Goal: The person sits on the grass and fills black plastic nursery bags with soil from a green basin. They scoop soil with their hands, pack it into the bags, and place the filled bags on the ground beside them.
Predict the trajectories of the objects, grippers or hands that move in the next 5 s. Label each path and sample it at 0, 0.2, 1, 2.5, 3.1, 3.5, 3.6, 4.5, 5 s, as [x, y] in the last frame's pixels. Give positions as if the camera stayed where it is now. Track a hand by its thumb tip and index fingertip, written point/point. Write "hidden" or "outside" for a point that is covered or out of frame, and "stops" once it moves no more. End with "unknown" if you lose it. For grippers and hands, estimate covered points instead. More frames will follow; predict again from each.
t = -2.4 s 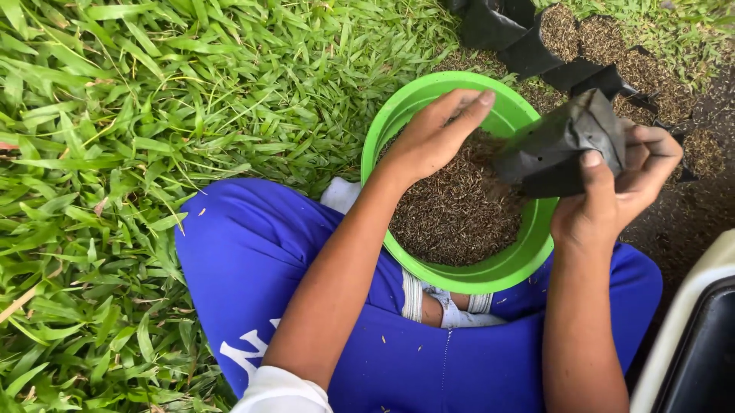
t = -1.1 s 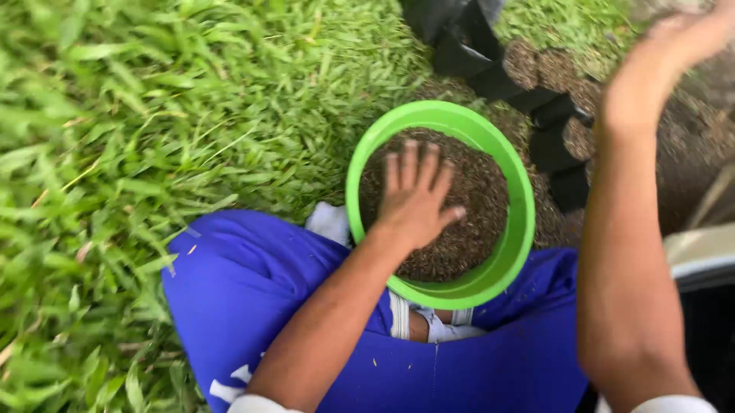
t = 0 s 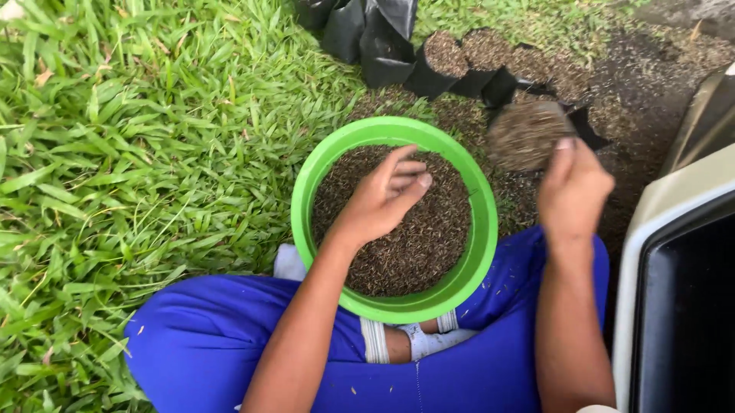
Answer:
black plastic nursery bag: [531, 135] [435, 153] [408, 163] [559, 141] [555, 143] [557, 144] [557, 145] hidden hidden
black plastic nursery bag: [498, 116] [498, 116] [498, 116] [498, 116] [498, 116] [498, 116] [498, 116] [498, 116] [530, 120]
left hand: [422, 176]/[415, 149] [379, 142]/[398, 141] [408, 187]/[397, 136] [448, 225]/[435, 175] [443, 214]/[430, 174] [444, 212]/[414, 166] [444, 211]/[417, 162] [442, 198]/[418, 163] [420, 164]/[406, 144]
right hand: [564, 148]/[559, 147] [473, 173]/[476, 134] [429, 153]/[466, 106] [629, 136]/[603, 110] [621, 136]/[595, 109] [620, 138]/[596, 111] [620, 140]/[595, 112] [520, 45]/[551, 31] [555, 129]/[547, 134]

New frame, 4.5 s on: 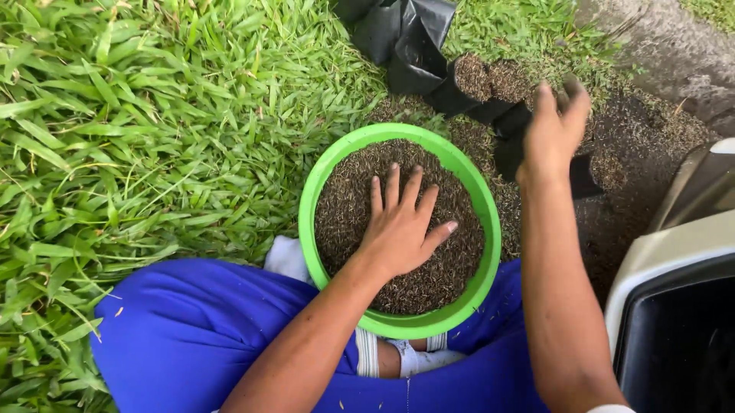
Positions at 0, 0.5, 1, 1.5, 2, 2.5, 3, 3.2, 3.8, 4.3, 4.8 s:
black plastic nursery bag: [509, 155] [529, 157] [446, 148] [409, 181] [383, 219] [466, 196] [567, 180] [589, 165] hidden hidden hidden
left hand: [452, 224]/[430, 184] [437, 187]/[422, 163] [391, 136]/[404, 144] [415, 181]/[385, 154] [377, 142]/[373, 142] [433, 198]/[411, 158] [442, 238]/[442, 191] [440, 238]/[431, 181] [414, 178]/[393, 141] [398, 194]/[382, 164] [373, 131]/[367, 121]
right hand: [547, 89]/[574, 82] [552, 172]/[542, 176] [481, 178]/[485, 142] [446, 181]/[457, 139] [440, 192]/[481, 134] [574, 184]/[559, 130] [650, 186]/[606, 148] [654, 190]/[609, 160] [393, 223]/[414, 168] [401, 225]/[403, 180] [374, 234]/[381, 181]

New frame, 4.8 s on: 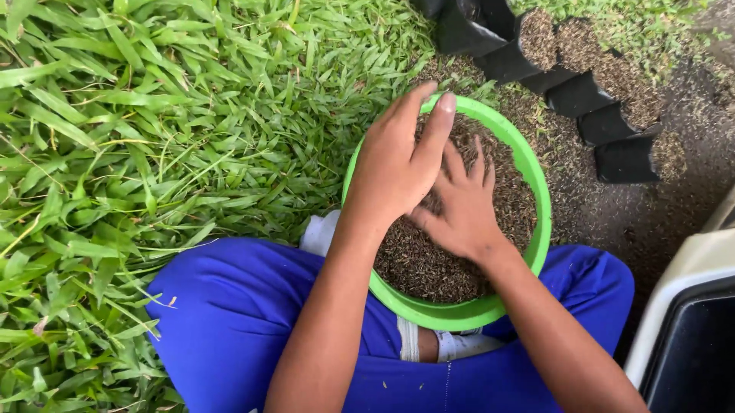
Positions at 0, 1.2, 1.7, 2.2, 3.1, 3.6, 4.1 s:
left hand: [446, 107]/[431, 88] [512, 170]/[503, 117] [462, 183]/[448, 136] [492, 177]/[491, 138] [421, 176]/[392, 130] [421, 168]/[410, 131] [440, 147]/[441, 112]
right hand: [412, 217]/[426, 157] [418, 237]/[437, 172] [456, 211]/[460, 167] [414, 221]/[447, 175] [419, 204]/[428, 157] [430, 186]/[443, 152] [448, 161]/[448, 122]

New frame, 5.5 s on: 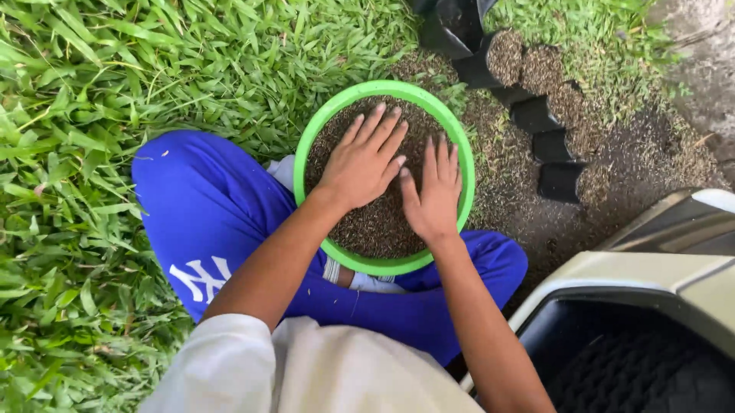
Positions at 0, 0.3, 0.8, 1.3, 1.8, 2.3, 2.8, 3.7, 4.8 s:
black plastic nursery bag: [572, 184] [572, 184] [572, 184] [572, 184] [572, 184] [597, 191] [573, 190] [433, 188] [468, 197]
left hand: [400, 160]/[399, 126] [409, 113]/[414, 82] [393, 14]/[431, 11] [368, 0]/outside [449, 137]/[454, 95] [431, 193]/[447, 152] [457, 165]/[458, 133] [429, 86]/[426, 110] [391, 42]/[387, 84]
right hand: [406, 174]/[430, 143] [370, 161]/[410, 132] [350, 162]/[382, 126] [332, 160]/[362, 126] [428, 172]/[446, 141] [625, 206]/[600, 199] [601, 203]/[590, 222] [441, 171]/[464, 163] [449, 208]/[481, 186]

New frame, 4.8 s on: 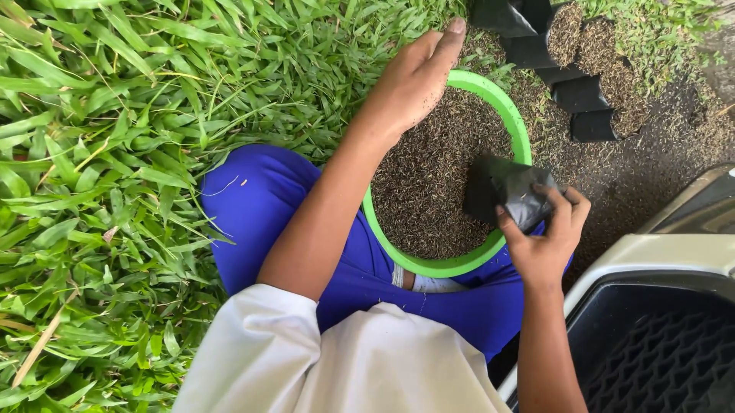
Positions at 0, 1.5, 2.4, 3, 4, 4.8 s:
black plastic nursery bag: [511, 193] [581, 165] stops
left hand: [458, 30]/[438, 78] [505, 125]/[503, 80] [485, 43]/[481, 36] [483, 26]/[487, 21] [481, 38]/[483, 39] [498, 140]/[488, 97]
right hand: [501, 212]/[542, 189] [470, 193]/[522, 163] [442, 179]/[469, 138] [437, 189]/[476, 149] [401, 196]/[412, 157] [466, 174]/[496, 142]

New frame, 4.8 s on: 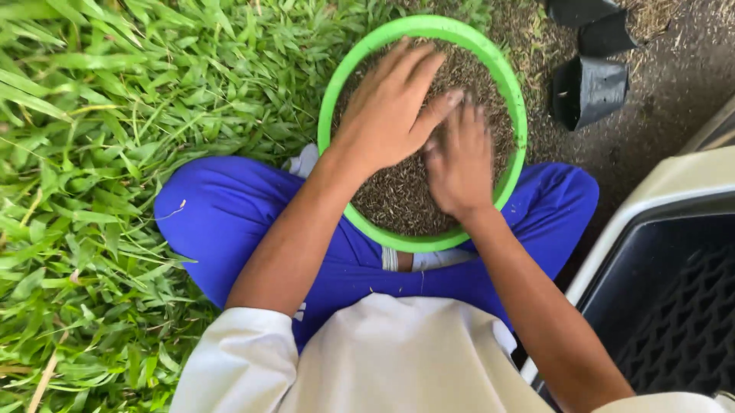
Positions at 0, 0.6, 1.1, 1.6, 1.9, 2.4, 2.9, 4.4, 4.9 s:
black plastic nursery bag: outside outside outside outside outside [513, 43] [447, 76] [537, 151] [556, 91]
left hand: [454, 98]/[436, 51] [436, 145]/[424, 85] [432, 131]/[413, 81] [424, 147]/[386, 92] [397, 140]/[383, 102] outside/[485, 3] [434, 45]/[431, 13] [443, 134]/[433, 77] [440, 112]/[426, 55]
right hand: [442, 140]/[468, 97] [448, 140]/[469, 97] [439, 134]/[466, 93] outside outside [530, 105]/[545, 77] [456, 60]/[490, 22] [556, 171]/[606, 148] [623, 107]/[588, 67]

